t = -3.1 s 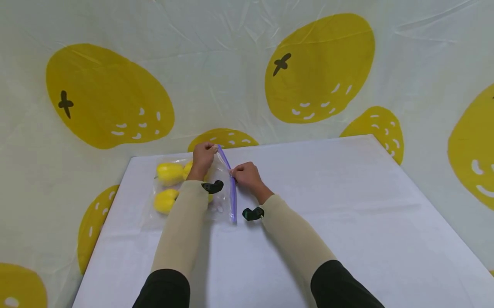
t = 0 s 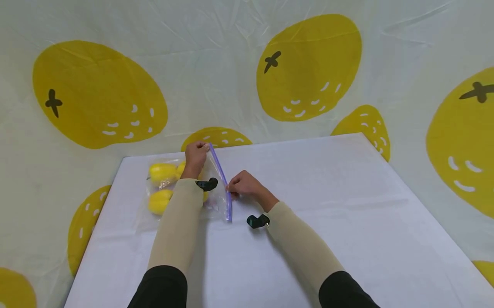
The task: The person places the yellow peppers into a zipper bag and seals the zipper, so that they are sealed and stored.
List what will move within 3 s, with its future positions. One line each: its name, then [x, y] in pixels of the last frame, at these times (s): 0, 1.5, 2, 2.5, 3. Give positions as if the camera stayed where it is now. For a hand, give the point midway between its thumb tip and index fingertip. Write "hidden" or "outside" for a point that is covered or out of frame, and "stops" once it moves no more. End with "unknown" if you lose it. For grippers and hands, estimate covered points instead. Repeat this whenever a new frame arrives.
right hand: [232, 191] [236, 202] [237, 205] [238, 210] [238, 213]

